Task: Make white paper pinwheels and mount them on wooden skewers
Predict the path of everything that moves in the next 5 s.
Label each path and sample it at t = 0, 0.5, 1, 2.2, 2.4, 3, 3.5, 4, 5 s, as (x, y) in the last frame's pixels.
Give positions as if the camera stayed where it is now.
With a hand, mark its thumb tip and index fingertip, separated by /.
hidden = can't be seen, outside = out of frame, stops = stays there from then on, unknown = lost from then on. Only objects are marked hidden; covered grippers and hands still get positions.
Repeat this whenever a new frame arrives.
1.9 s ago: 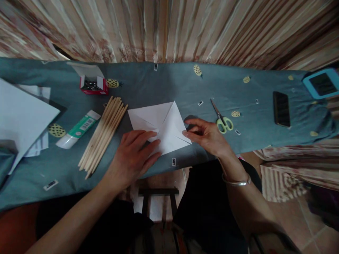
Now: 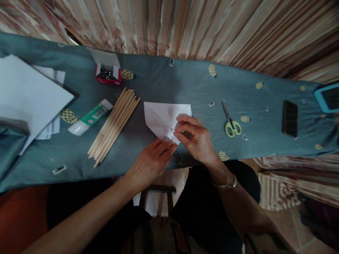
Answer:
left hand: (172, 154)/(178, 148) (171, 153)/(178, 148) (172, 154)/(179, 148) (172, 154)/(178, 149) (172, 154)/(177, 150) (172, 154)/(177, 150) (172, 154)/(177, 150) (171, 155)/(177, 147) (147, 142)/(164, 123)
right hand: (176, 132)/(175, 135) (175, 133)/(175, 135) (176, 132)/(174, 135) (175, 138)/(167, 131) (175, 138)/(166, 130) (175, 140)/(166, 130) (188, 111)/(189, 95) (182, 108)/(182, 99) (180, 126)/(183, 109)

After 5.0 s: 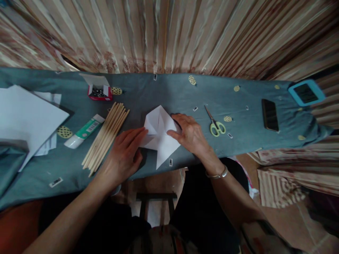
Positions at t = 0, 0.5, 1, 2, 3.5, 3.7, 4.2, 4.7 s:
left hand: (138, 149)/(150, 131) (162, 163)/(165, 157) stops
right hand: (168, 132)/(170, 117) (179, 130)/(180, 124) (186, 138)/(182, 137) (172, 147)/(171, 148) (168, 143)/(167, 147) stops

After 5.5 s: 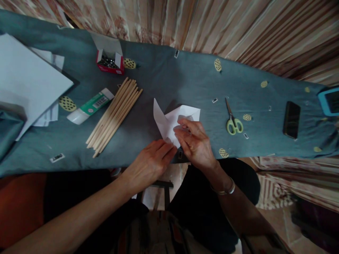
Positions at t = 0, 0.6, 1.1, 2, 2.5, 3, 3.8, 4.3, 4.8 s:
left hand: (171, 155)/(176, 151) (172, 154)/(176, 151) (172, 154)/(175, 150) (166, 149)/(169, 146) (141, 118)/(151, 109) (173, 156)/(173, 154) (167, 154)/(168, 157) (167, 153)/(168, 155) (165, 156)/(169, 157)
right hand: (179, 135)/(172, 133) (181, 142)/(172, 130) (178, 141)/(169, 129) (196, 113)/(194, 97) (198, 126)/(199, 116) (196, 133)/(198, 137) (201, 145)/(196, 139) (210, 153)/(206, 147) (264, 241)/(243, 236)

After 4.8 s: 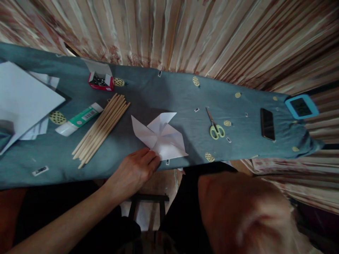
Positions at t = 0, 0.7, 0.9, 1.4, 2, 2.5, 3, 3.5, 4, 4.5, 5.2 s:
left hand: (153, 163)/(156, 164) (157, 163)/(156, 162) (158, 164)/(156, 162) (157, 163)/(158, 163) (156, 163)/(161, 162) (156, 163)/(165, 155) (159, 164)/(164, 159) (159, 165)/(164, 161) stops
right hand: (221, 223)/(210, 225) (181, 152)/(178, 152) (181, 152)/(178, 153) (180, 150)/(179, 149) (169, 142)/(168, 143) (167, 140)/(165, 143) (165, 141)/(163, 142) (165, 141)/(164, 142) (164, 142)/(159, 140) (164, 142)/(155, 137) (165, 149)/(156, 138)

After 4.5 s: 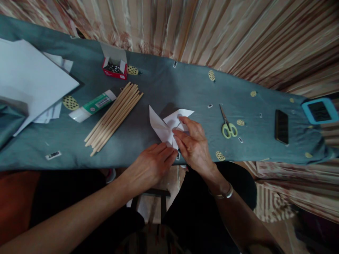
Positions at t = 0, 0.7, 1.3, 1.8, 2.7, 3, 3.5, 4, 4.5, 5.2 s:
left hand: (172, 159)/(174, 157) (171, 159)/(175, 157) (156, 152)/(158, 150) (159, 158)/(164, 154) (160, 152)/(157, 155) (161, 152)/(157, 155) (169, 159)/(175, 143) (172, 157)/(179, 147) (161, 143)/(160, 129) (167, 158)/(169, 153)
right hand: (177, 136)/(167, 130) (177, 143)/(168, 131) (178, 143)/(167, 131) (178, 143)/(168, 133) (180, 144)/(168, 132) (178, 143)/(168, 132) (177, 142)/(168, 132) (180, 146)/(170, 130) (184, 145)/(176, 128) (187, 142)/(182, 142)

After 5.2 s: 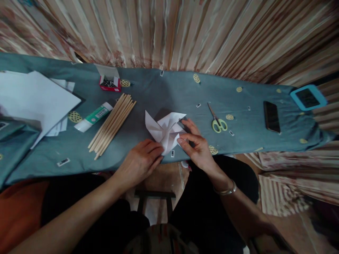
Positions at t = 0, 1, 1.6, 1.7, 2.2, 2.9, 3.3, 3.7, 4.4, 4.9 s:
white paper pinwheel: (167, 131) (167, 133) (166, 132) (166, 132) (166, 132) (166, 133) (166, 131) (166, 132) (157, 122) (155, 117)
left hand: (162, 155)/(164, 152) (165, 156)/(169, 149) (165, 156)/(169, 150) (166, 156)/(169, 150) (165, 156)/(169, 150) (155, 141)/(155, 139) (157, 133)/(159, 130) (163, 134)/(165, 133) (156, 126)/(156, 121) (157, 135)/(151, 116)
right hand: (178, 140)/(175, 141) (171, 138)/(173, 140) (173, 138)/(172, 139) (172, 139)/(169, 136) (173, 141)/(165, 135) (171, 142)/(165, 137) (174, 138)/(165, 135) (173, 139)/(164, 135) (150, 156)/(157, 125) (149, 152)/(156, 120)

